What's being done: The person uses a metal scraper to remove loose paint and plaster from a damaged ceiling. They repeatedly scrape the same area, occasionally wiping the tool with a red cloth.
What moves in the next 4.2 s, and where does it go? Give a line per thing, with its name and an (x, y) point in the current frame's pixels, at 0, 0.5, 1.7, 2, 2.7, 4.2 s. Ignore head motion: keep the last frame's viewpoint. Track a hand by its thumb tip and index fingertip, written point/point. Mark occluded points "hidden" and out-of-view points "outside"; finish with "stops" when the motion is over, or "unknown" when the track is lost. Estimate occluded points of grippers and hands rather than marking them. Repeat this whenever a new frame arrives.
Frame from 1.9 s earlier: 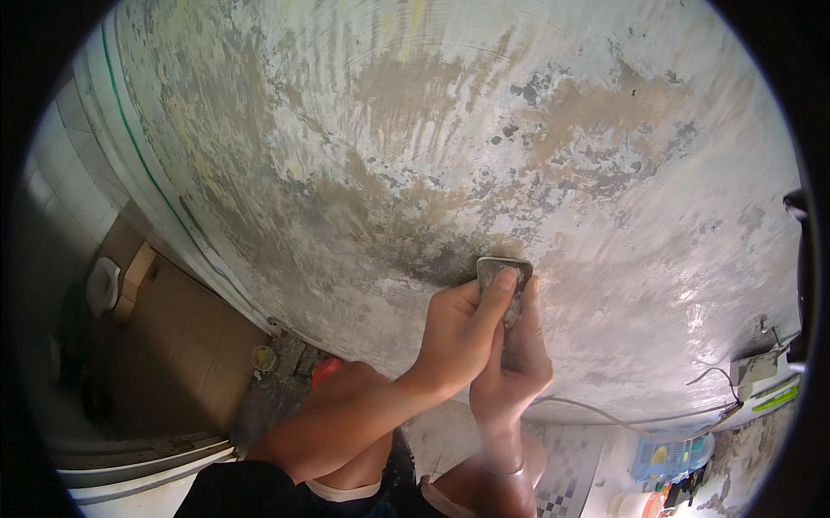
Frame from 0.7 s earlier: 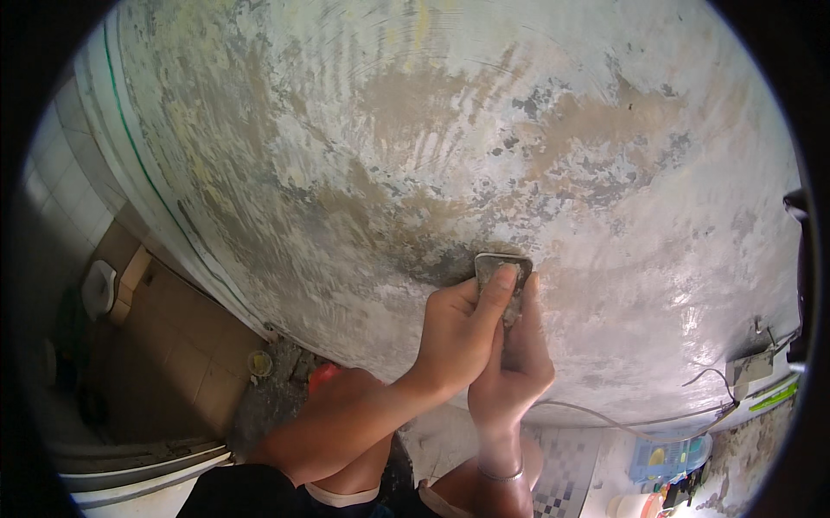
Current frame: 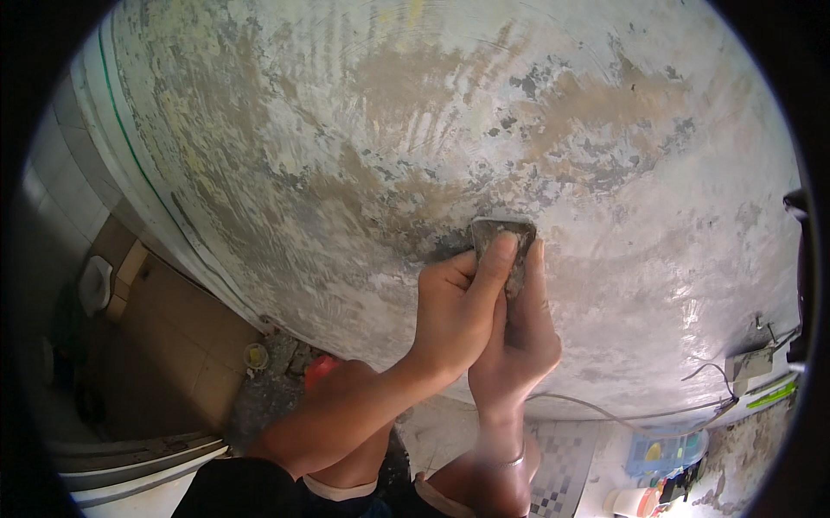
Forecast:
metal paint scraper: (504, 254) (512, 273) (512, 260) (506, 259) (675, 278) (682, 241)
left hand: (502, 249)/(514, 293) (510, 263)/(510, 317) (509, 249)/(505, 309) (507, 244)/(504, 305) (672, 273)/(663, 303) (673, 275)/(664, 230)
right hand: (494, 298)/(531, 251) (500, 307)/(538, 264) (502, 301)/(537, 256) (499, 295)/(535, 250) (638, 314)/(695, 265) (651, 289)/(704, 246)

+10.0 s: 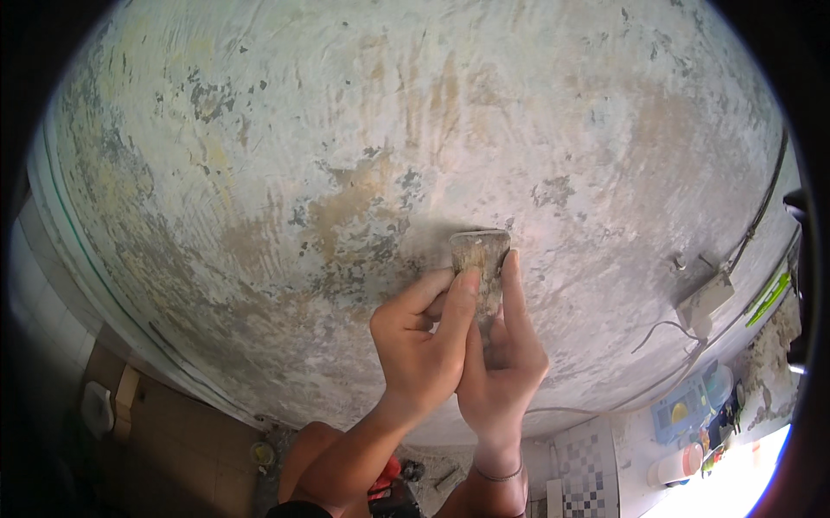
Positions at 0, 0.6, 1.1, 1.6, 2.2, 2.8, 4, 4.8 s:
metal paint scraper: (482, 269) (488, 269) (487, 265) (513, 294) (500, 304) stops
left hand: (467, 275)/(474, 293) (476, 277)/(483, 293) (473, 270)/(480, 287) (504, 295)/(501, 319) (500, 300)/(489, 341) (505, 299)/(492, 338) stops
right hand: (468, 320)/(515, 257) (471, 320)/(518, 260) (466, 311)/(517, 253) (482, 338)/(536, 288) (481, 342)/(521, 297) (489, 340)/(527, 295) stops

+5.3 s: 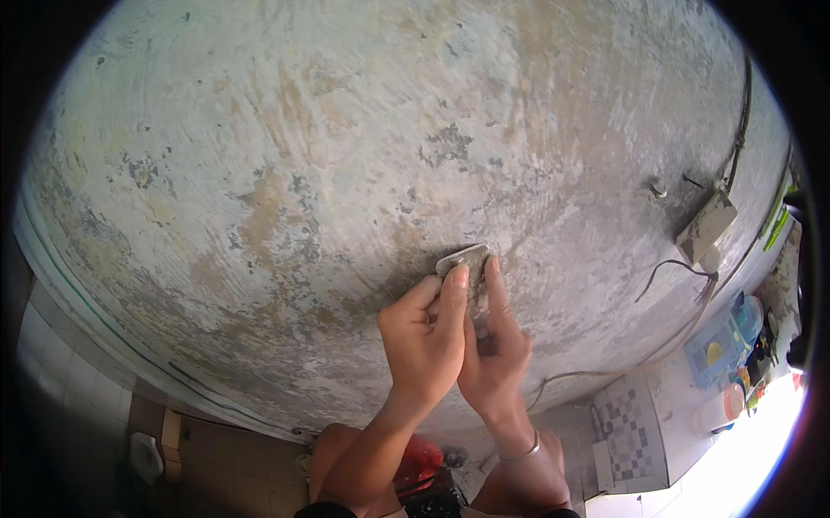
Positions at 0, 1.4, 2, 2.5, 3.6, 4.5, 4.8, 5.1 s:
metal paint scraper: (468, 275) (458, 271) (458, 263) (465, 261) (465, 272) (456, 260) (450, 304) (526, 391)
left hand: (458, 269)/(456, 315) (448, 264)/(448, 312) (445, 263)/(445, 310) (451, 260)/(451, 308) (454, 270)/(455, 319) (443, 264)/(442, 313) (442, 298)/(447, 335) (486, 368)/(476, 397)
right hand: (462, 316)/(492, 259) (456, 311)/(484, 252) (454, 309)/(483, 252) (458, 307)/(488, 249) (462, 315)/(498, 250) (448, 312)/(485, 245) (452, 343)/(474, 283) (523, 410)/(533, 372)

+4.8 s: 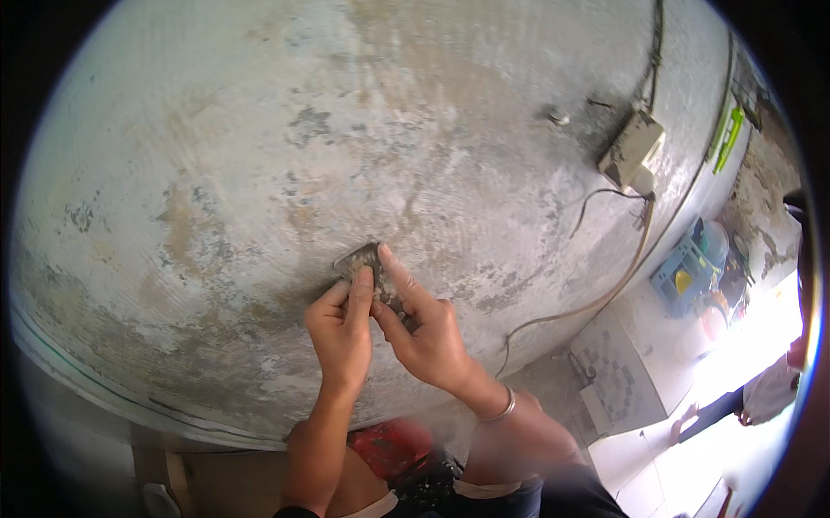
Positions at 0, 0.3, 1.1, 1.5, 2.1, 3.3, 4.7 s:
metal paint scraper: (372, 276) (480, 349) (527, 372) (502, 348) (311, 351) (265, 311) (262, 306)
left hand: (362, 272)/(377, 307) (433, 333)/(432, 364) (377, 320)/(391, 285) (218, 348)/(182, 329) (270, 324)/(245, 289) (241, 320)/(281, 341) (239, 322)/(277, 348)
right hand: (384, 313)/(391, 250) (482, 368)/(484, 329) (526, 382)/(525, 372) (502, 362)/(502, 349) (311, 368)/(314, 366) (272, 320)/(282, 346) (274, 338)/(288, 367)

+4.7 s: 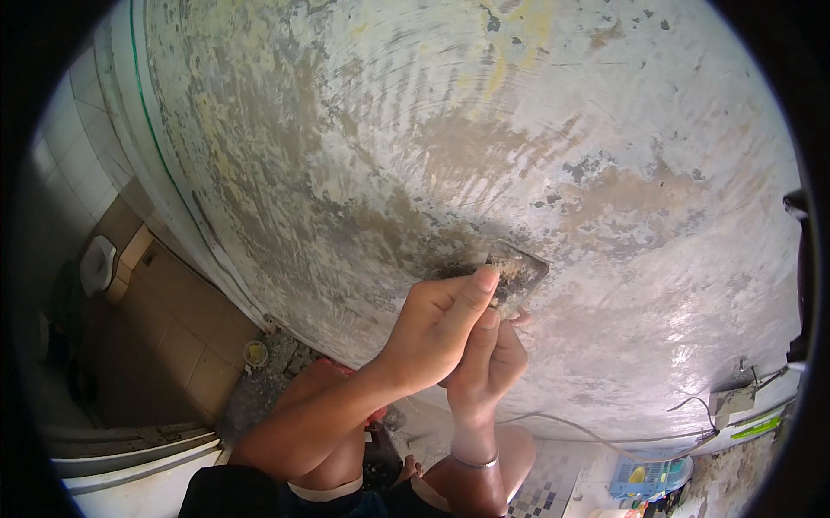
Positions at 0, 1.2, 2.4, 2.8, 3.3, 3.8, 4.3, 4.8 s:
metal paint scraper: (511, 277) (514, 275) (517, 270) (495, 270) (495, 266) (502, 258) (485, 330) (514, 289)
left hand: (488, 274)/(485, 327) (494, 274)/(483, 325) (496, 273)/(482, 323) (474, 269)/(470, 317) (479, 266)/(474, 315) (478, 261)/(469, 315) (477, 305)/(511, 323) (491, 290)/(491, 309)
right hand: (488, 314)/(459, 344) (490, 306)/(460, 331) (491, 306)/(461, 336) (475, 301)/(453, 336) (479, 298)/(453, 333) (478, 299)/(454, 337) (471, 361)/(446, 382) (490, 314)/(463, 342)

